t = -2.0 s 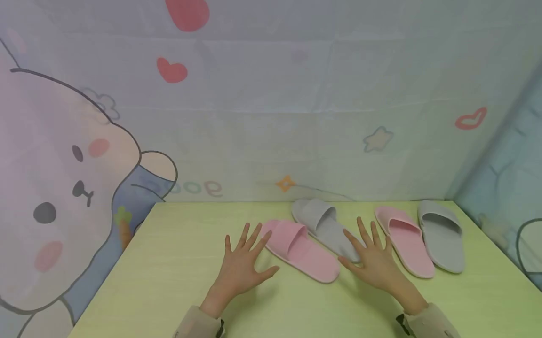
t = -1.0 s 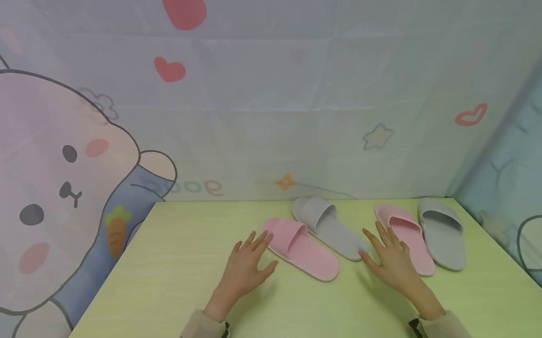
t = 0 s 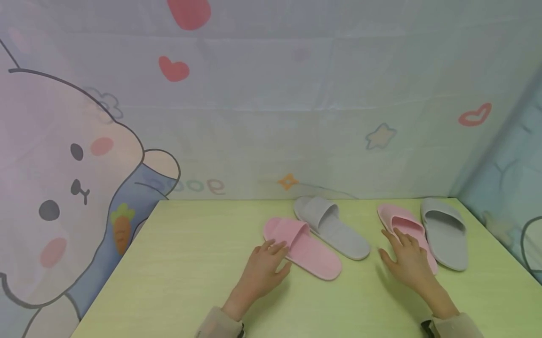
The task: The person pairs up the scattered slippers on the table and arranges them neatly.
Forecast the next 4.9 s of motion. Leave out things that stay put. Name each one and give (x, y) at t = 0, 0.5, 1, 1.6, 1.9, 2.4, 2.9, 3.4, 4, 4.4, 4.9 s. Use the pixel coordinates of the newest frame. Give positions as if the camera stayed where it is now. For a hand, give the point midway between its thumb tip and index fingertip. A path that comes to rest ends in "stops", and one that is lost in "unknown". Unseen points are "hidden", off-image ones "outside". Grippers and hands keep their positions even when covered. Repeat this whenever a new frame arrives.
left hand: (287, 250) (296, 253) (308, 255) (318, 260) (321, 265) (324, 265) (321, 268) (317, 271) (311, 276) (305, 279) (302, 280)
right hand: (373, 235) (379, 236) (382, 237) (387, 240) (387, 241) (388, 242) (389, 242) (389, 245) (386, 250) (383, 251) (380, 253)

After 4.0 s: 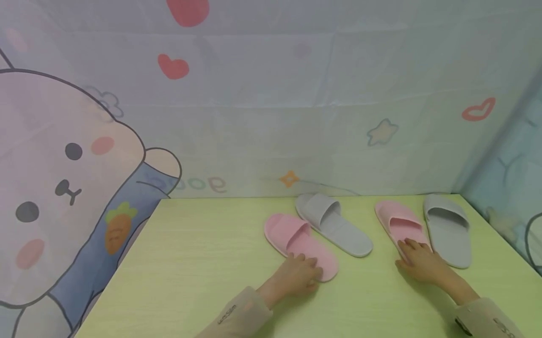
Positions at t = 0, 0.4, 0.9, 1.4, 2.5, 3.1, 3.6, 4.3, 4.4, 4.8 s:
pink slipper: (301, 246) (297, 246) (295, 248) (291, 249) stops
pink slipper: (406, 237) (404, 237) (400, 237) (395, 239) stops
left hand: (313, 274) (307, 276) (304, 278) (298, 280) (300, 258) (298, 237) (299, 229) (303, 226) stops
right hand: (388, 247) (385, 248) (382, 250) (377, 251) (382, 238) (379, 226) (374, 218) (365, 213) stops

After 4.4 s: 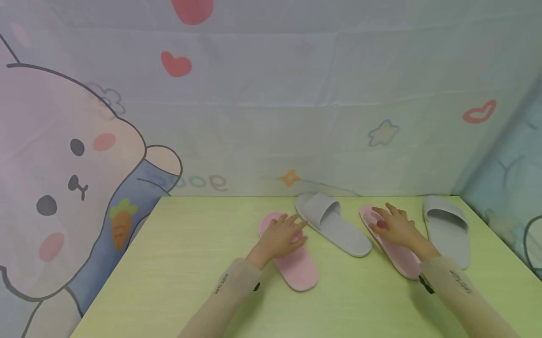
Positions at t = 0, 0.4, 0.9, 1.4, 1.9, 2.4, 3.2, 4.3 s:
pink slipper: (288, 251) (288, 251) (288, 251) (288, 250) (285, 251) (277, 252) (269, 255) (263, 256)
pink slipper: (393, 241) (393, 241) (391, 241) (391, 241) (392, 243) (395, 247) (397, 253) (397, 257)
left hand: (303, 225) (303, 226) (299, 228) (298, 228) (296, 230) (291, 232) (284, 232) (279, 231)
right hand: (364, 213) (362, 213) (361, 215) (360, 216) (362, 218) (363, 221) (364, 224) (365, 226)

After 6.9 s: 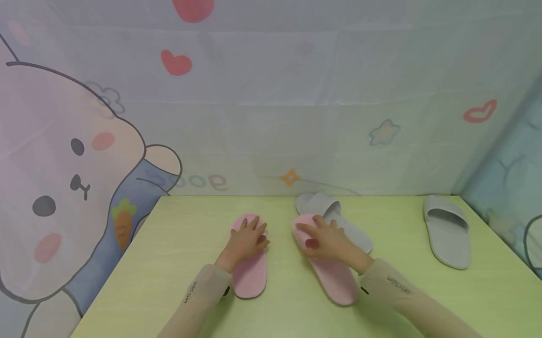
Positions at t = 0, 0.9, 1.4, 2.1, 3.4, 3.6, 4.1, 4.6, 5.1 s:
pink slipper: (324, 259) (316, 262) (315, 262) (315, 263) (315, 262) (314, 262) (314, 262) (310, 259) (305, 253)
right hand: (296, 233) (287, 238) (288, 237) (303, 254) (321, 293) (321, 298) (319, 299) (313, 296) (307, 289)

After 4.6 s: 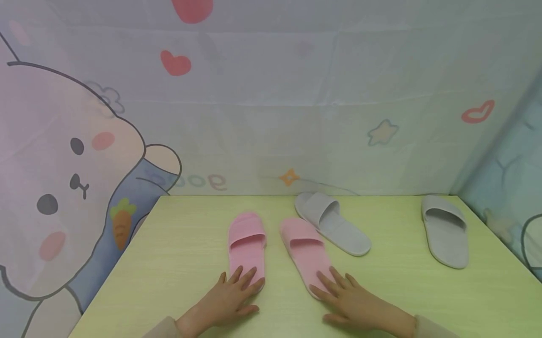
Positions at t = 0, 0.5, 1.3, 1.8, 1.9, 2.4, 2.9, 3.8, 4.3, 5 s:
pink slipper: (247, 253) (248, 248) (249, 243) (250, 239) (250, 238) (249, 234) (248, 231) hidden hidden (249, 225)
pink slipper: (309, 258) (304, 253) (296, 245) (292, 240) (292, 239) (290, 235) (288, 231) hidden hidden (284, 223)
left hand: (260, 286) (259, 282) (259, 273) (258, 268) (257, 267) unknown

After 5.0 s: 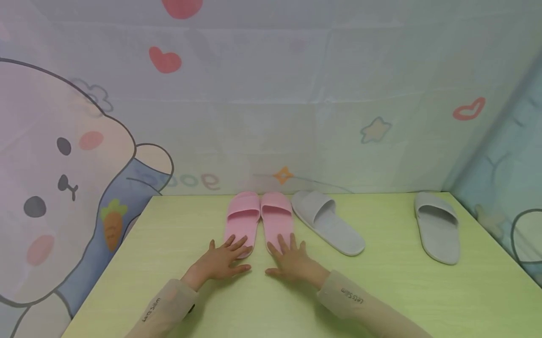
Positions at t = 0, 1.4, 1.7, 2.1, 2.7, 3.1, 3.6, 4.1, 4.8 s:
left hand: (251, 250) (252, 247) (252, 249) (255, 252) (261, 253) (267, 252) (270, 249) (277, 247) (294, 250)
right hand: (265, 251) (273, 249) (276, 251) (283, 252) (301, 246) (313, 245) (322, 243) (331, 242) (345, 240)

